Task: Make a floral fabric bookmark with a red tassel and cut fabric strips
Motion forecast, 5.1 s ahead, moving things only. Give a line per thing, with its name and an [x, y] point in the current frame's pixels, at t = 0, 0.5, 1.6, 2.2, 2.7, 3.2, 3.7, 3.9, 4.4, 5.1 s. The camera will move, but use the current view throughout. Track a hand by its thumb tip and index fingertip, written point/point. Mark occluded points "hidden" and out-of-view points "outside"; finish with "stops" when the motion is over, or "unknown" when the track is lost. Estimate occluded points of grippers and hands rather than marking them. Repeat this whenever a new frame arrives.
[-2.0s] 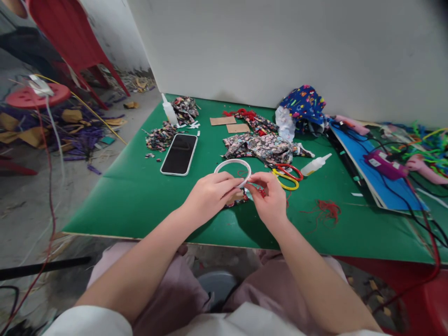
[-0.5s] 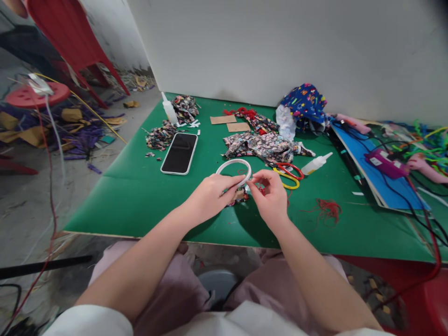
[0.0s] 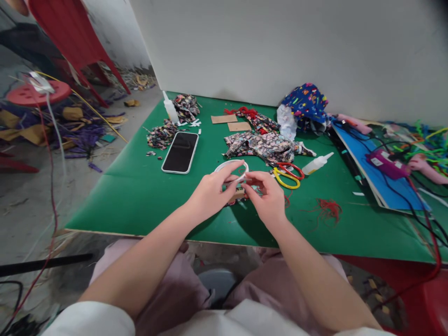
white tape roll: [231, 172] [233, 175] [210, 159] [209, 167] stops
floral fabric and cardboard bookmark with red tassel: [236, 196] [236, 196] [236, 196] [235, 198] [229, 215] [226, 223] [223, 223] [220, 222] [214, 218] [213, 216]
small strip of white tape: hidden hidden [282, 172] [258, 179] [267, 177] [251, 183] [231, 190] [217, 196] [221, 205] [220, 208]
left hand: [237, 183]/[245, 163] [237, 184]/[246, 165] [214, 161]/[213, 142] [235, 208]/[233, 194] [210, 208]/[215, 192] [206, 196]/[204, 197] [210, 203]/[217, 205] stops
right hand: [245, 185]/[244, 175] [246, 188]/[236, 184] [288, 170]/[284, 167] [264, 175]/[263, 160] [270, 177]/[265, 157] [238, 234]/[235, 211] [233, 192]/[234, 194] [220, 191]/[222, 196] [225, 200]/[225, 206] [224, 202]/[224, 208]

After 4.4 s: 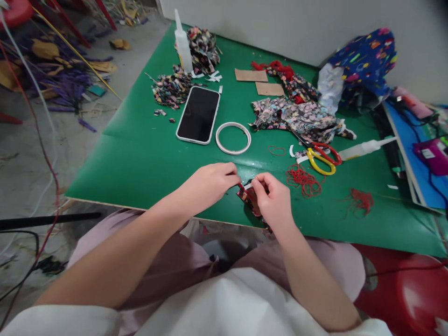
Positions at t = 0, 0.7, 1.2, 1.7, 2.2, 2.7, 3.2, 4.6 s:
right hand: [254, 181]/[252, 187] [251, 182]/[250, 189] [250, 183]/[248, 189] [248, 184]/[249, 189] [249, 185]/[249, 191] [248, 184]/[249, 191] [246, 185]/[249, 190] [242, 189]/[250, 189]

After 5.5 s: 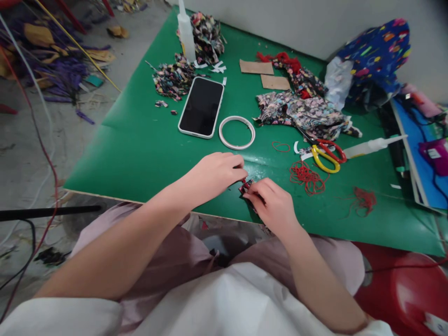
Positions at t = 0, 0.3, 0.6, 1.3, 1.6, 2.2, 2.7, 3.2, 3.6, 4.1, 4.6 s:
floral fabric and cardboard bookmark with red tassel: [251, 197] [258, 206] [259, 206] [257, 206] [257, 206] [258, 206] [259, 207] [260, 207] [260, 206] [258, 205] [249, 194]
right hand: [247, 193]/[246, 196] [255, 186]/[254, 191] [253, 183]/[253, 190] [249, 183]/[252, 189] [248, 185]/[254, 191] [248, 186]/[254, 191] [248, 184]/[254, 189] [246, 184]/[255, 189] [246, 185]/[257, 189] [245, 183]/[260, 190] [253, 194]/[248, 182]

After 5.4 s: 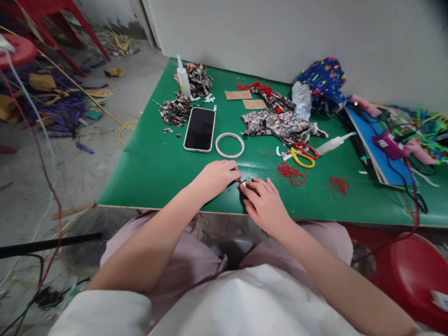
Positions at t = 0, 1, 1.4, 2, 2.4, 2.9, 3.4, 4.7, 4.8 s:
floral fabric and cardboard bookmark with red tassel: [246, 189] [245, 187] [244, 187] [244, 187] [254, 199] [261, 207] [283, 129] [286, 138] [288, 139]
small strip of white tape: [244, 184] [241, 185] [240, 185] [241, 185] [245, 183] [243, 195] [272, 156] [283, 169] [285, 169]
left hand: [237, 178]/[237, 179] [235, 175]/[236, 176] [233, 173]/[232, 174] [225, 166]/[224, 169] [244, 181]/[246, 177] [251, 188]/[250, 190] [275, 147]/[268, 154] [285, 156]/[271, 177] [287, 156]/[274, 177]
right hand: [246, 199]/[240, 187] [247, 203]/[239, 188] [246, 205]/[238, 189] [245, 206]/[238, 189] [277, 204]/[273, 209] [273, 210]/[264, 223] [328, 118]/[302, 143] [289, 157]/[284, 179] [290, 157]/[284, 179]

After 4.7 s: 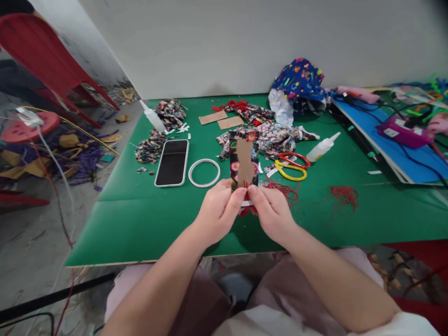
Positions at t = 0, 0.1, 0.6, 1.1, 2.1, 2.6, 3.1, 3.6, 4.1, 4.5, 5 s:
floral fabric and cardboard bookmark with red tassel: [244, 165] [246, 165] [245, 163] [242, 161] [240, 155] [250, 159] [249, 159] [250, 156] [245, 155] [241, 159] [239, 158]
small strip of white tape: [246, 203] [248, 204] [249, 199] [249, 197] [248, 195] [250, 203] [249, 201] [249, 198] [248, 198] [247, 195] [247, 193]
left hand: [243, 188]/[235, 214] [245, 189]/[239, 214] [245, 187]/[238, 213] [241, 186]/[235, 212] [243, 194]/[242, 219] [244, 201]/[235, 223] [243, 198]/[235, 222] [241, 195]/[232, 218] [242, 196]/[233, 211] [243, 194]/[235, 213] [239, 187]/[240, 213]
right hand: [250, 188]/[253, 214] [250, 188]/[252, 214] [253, 186]/[250, 217] [244, 190]/[254, 214] [251, 191]/[256, 213] [252, 205]/[260, 216] [254, 201]/[270, 213] [251, 203]/[257, 209] [249, 200]/[259, 212] [250, 191]/[262, 211] [252, 186]/[252, 205]

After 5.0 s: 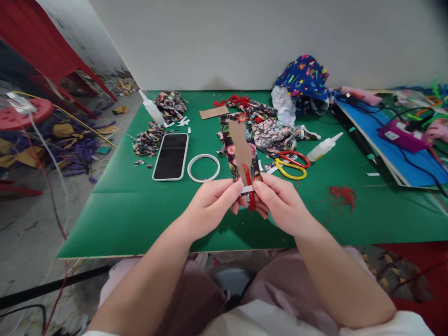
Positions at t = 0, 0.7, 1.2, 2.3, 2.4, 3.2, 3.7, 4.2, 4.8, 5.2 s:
floral fabric and cardboard bookmark with red tassel: [241, 153] [243, 149] [243, 149] [220, 147] [220, 148] [226, 151] [227, 152] stops
small strip of white tape: [247, 189] [248, 188] hidden [243, 179] [243, 180] [239, 184] stops
left hand: [239, 183]/[240, 210] [248, 186]/[238, 206] [246, 187]/[237, 209] [239, 175]/[235, 179] [240, 176]/[237, 181] stops
right hand: [253, 182]/[252, 201] [250, 185]/[247, 199] [251, 186]/[253, 206] [246, 187]/[243, 183] [245, 187]/[243, 183] [244, 188]/[242, 186] stops

